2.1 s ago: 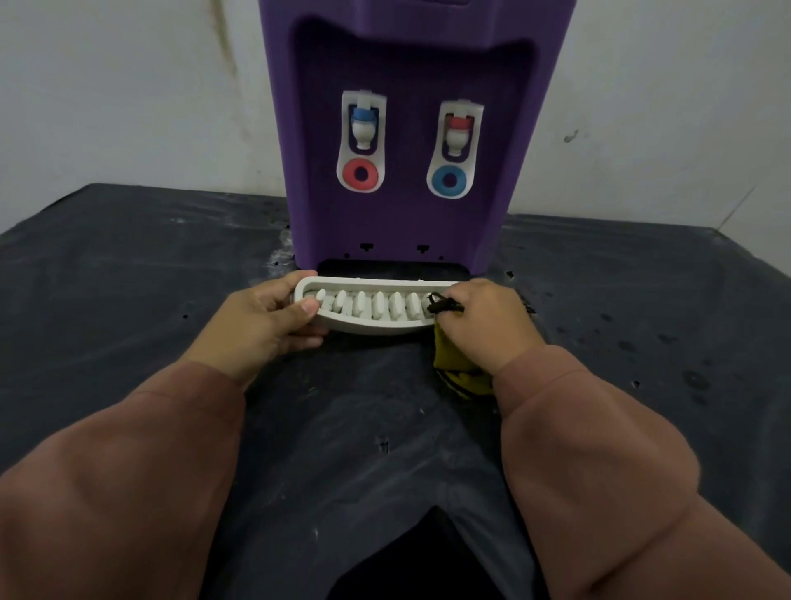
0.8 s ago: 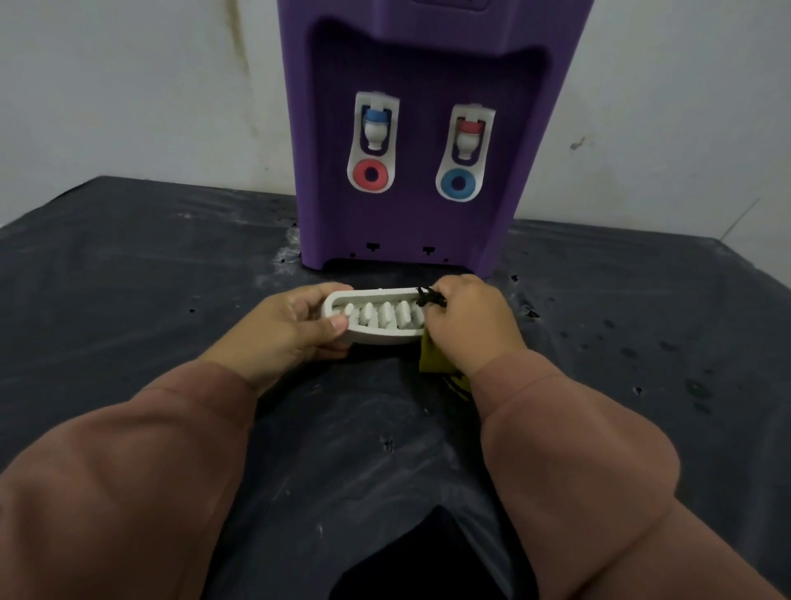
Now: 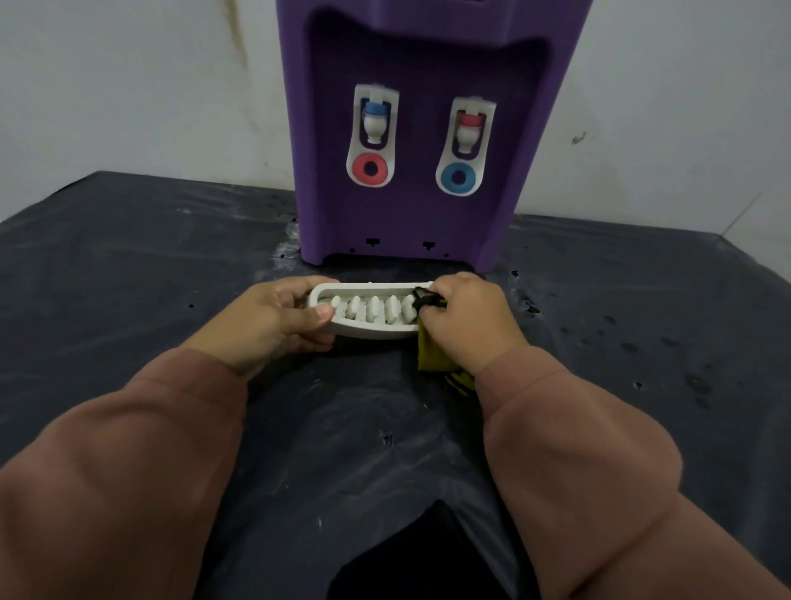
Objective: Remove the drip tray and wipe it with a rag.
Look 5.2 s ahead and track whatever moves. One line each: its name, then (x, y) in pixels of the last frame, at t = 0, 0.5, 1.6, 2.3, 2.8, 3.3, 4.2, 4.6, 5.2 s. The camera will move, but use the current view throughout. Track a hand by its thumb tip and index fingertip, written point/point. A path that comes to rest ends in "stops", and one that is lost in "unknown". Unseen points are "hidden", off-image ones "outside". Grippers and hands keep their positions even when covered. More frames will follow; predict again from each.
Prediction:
yellow rag with black trim: (436, 355) (432, 349) (439, 356) (439, 356) (463, 337) (457, 358) (457, 357) (462, 355) (474, 338)
left hand: (332, 311)/(348, 287) (341, 319)/(357, 294) (339, 316)/(356, 294) (343, 322)/(356, 295) (346, 322)/(353, 292) (339, 321)/(356, 296) (341, 315)/(357, 292) stops
right hand: (428, 300)/(427, 299) (430, 288)/(431, 283) (433, 304)/(439, 307) (433, 300)/(431, 297) (471, 268)/(469, 262) (445, 307)/(448, 314) (446, 303)/(441, 297) (448, 305)/(442, 299) (490, 269)/(485, 263)

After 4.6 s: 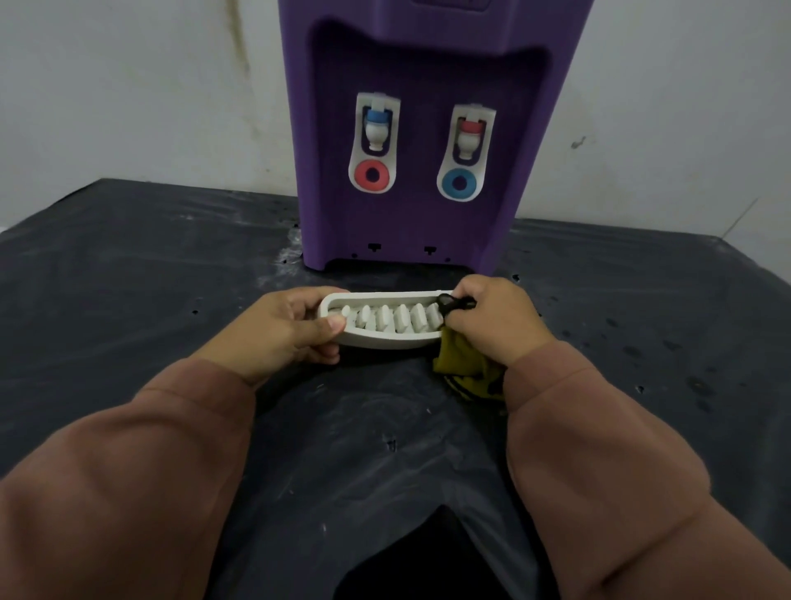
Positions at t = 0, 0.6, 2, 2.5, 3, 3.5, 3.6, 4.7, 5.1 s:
yellow rag with black trim: (465, 360) (477, 342) (468, 358) (496, 346) (482, 356) (485, 352) (481, 359) (470, 362) (477, 358)
right hand: (450, 310)/(444, 304) (492, 274)/(488, 267) (468, 294)/(462, 287) (512, 275)/(510, 277) (478, 302)/(482, 309) (472, 296)/(472, 296) (472, 308)/(465, 301) (465, 310)/(458, 303) (466, 299)/(462, 301)

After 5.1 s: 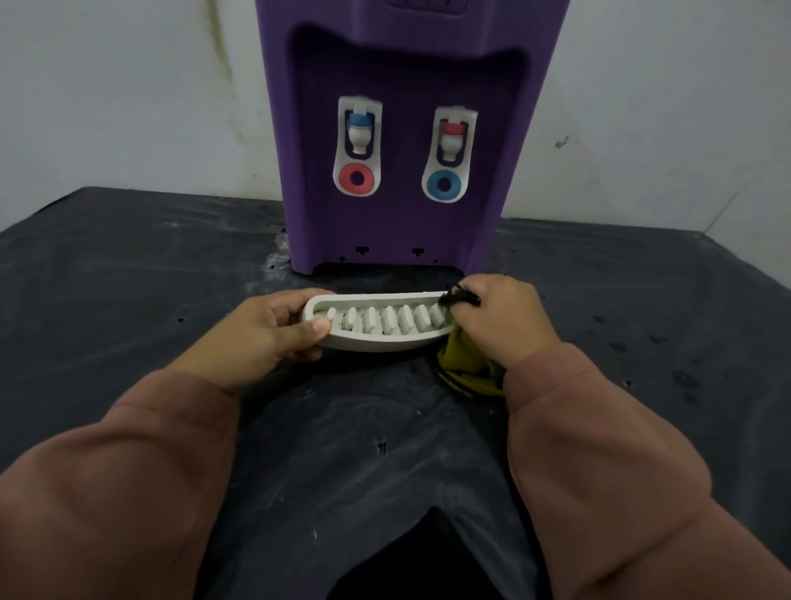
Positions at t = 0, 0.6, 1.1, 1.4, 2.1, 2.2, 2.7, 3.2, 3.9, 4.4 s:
yellow rag with black trim: (466, 359) (462, 362) (481, 352) (482, 352) (433, 359) (423, 360) (418, 350) (418, 372) stops
left hand: (331, 320)/(349, 296) (332, 322)/(349, 295) (332, 322)/(349, 295) (343, 328)/(347, 296) (344, 329)/(355, 298) (343, 329)/(353, 295) (362, 334)/(363, 298) (358, 336)/(365, 304) stops
right hand: (454, 300)/(450, 302) (452, 303)/(443, 298) (492, 285)/(490, 276) (488, 291)/(485, 292) (413, 303)/(410, 292) (400, 306)/(399, 298) (410, 287)/(413, 276) (402, 300)/(402, 290) (400, 297)/(399, 297) (405, 307)/(394, 299)

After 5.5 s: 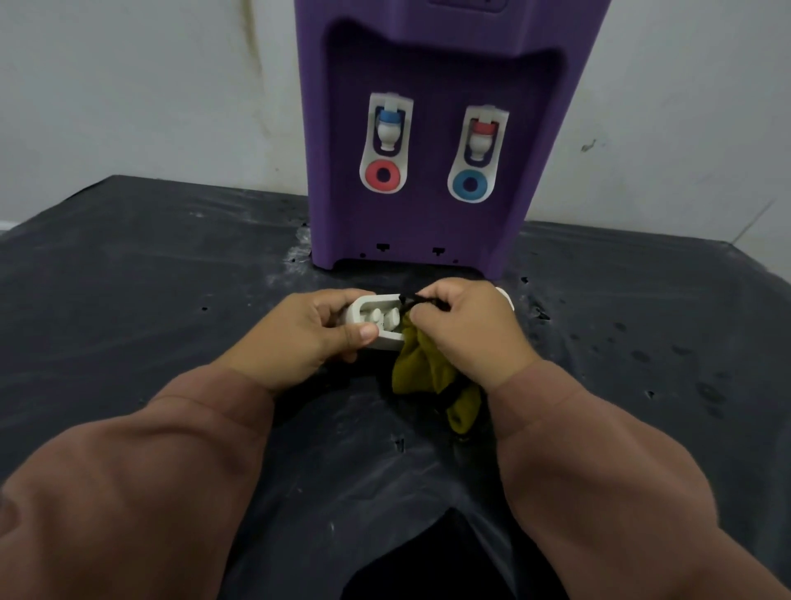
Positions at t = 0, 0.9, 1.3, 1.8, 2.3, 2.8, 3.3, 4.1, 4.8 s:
white slotted drip tray: (394, 320) (400, 320) (392, 318) (395, 320) (415, 319) (380, 320) (382, 318) (422, 319) (413, 320)
yellow rag with black trim: (429, 370) (425, 368) (415, 369) (419, 370) (467, 344) (411, 377) (412, 377) (476, 378) (447, 385)
right hand: (413, 302)/(405, 296) (416, 299)/(415, 299) (397, 323)/(394, 294) (408, 311)/(405, 317) (466, 277)/(464, 288) (388, 319)/(387, 309) (393, 311)/(395, 306) (462, 315)/(440, 284) (429, 307)/(429, 301)

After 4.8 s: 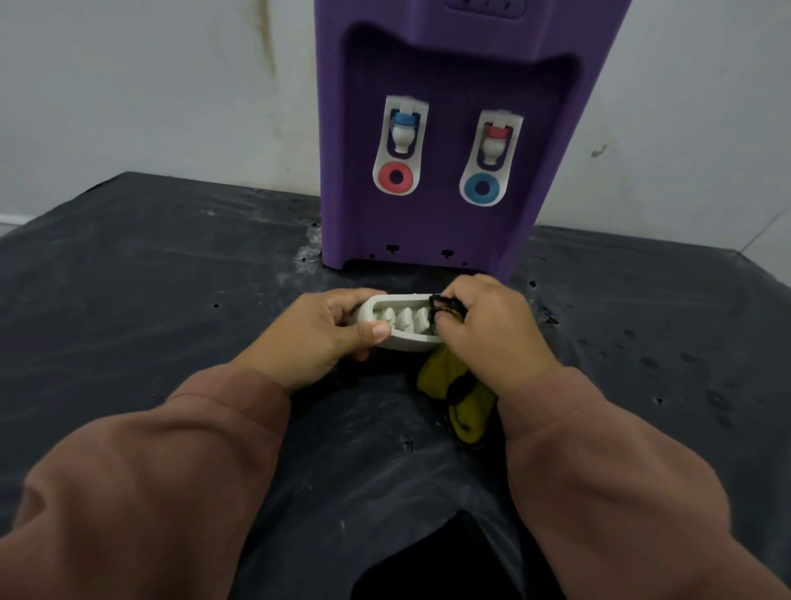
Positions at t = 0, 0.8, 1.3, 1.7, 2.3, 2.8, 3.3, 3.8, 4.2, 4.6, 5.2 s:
white slotted drip tray: (424, 322) (421, 320) (420, 318) (411, 317) (414, 317) (407, 317) (397, 316) (405, 318) stops
yellow rag with black trim: (456, 387) (459, 396) (453, 394) (452, 398) (458, 397) (450, 395) (439, 396) (431, 372) (427, 368) (428, 376) (429, 390)
right hand: (440, 309)/(439, 303) (446, 324)/(430, 315) (438, 323)/(427, 304) (436, 327)/(421, 323) (448, 323)/(421, 318) (438, 329)/(414, 328) (423, 324)/(407, 322) (419, 300)/(421, 295) (433, 291)/(424, 283) (423, 301)/(426, 279) (412, 319)/(417, 314)

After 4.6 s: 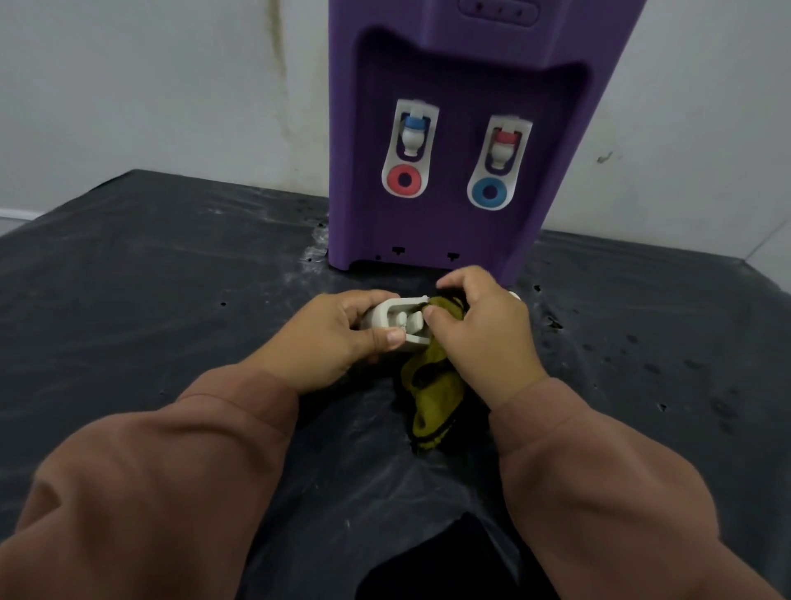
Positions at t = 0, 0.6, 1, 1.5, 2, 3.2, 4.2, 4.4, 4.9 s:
white slotted drip tray: (417, 322) (417, 322) (434, 323) (431, 324) (436, 326) (430, 330) (442, 328) stops
yellow rag with black trim: (434, 377) (435, 391) (466, 372) (468, 393) (469, 393) (460, 399) (469, 385) (471, 383) (471, 395)
right hand: (430, 303)/(434, 281) (419, 321)/(424, 316) (472, 291)/(464, 270) (453, 317)/(440, 301) (453, 310)/(445, 300) (444, 311)/(429, 304) (481, 303)/(450, 298) (490, 305)/(461, 298) (469, 306)/(449, 304)

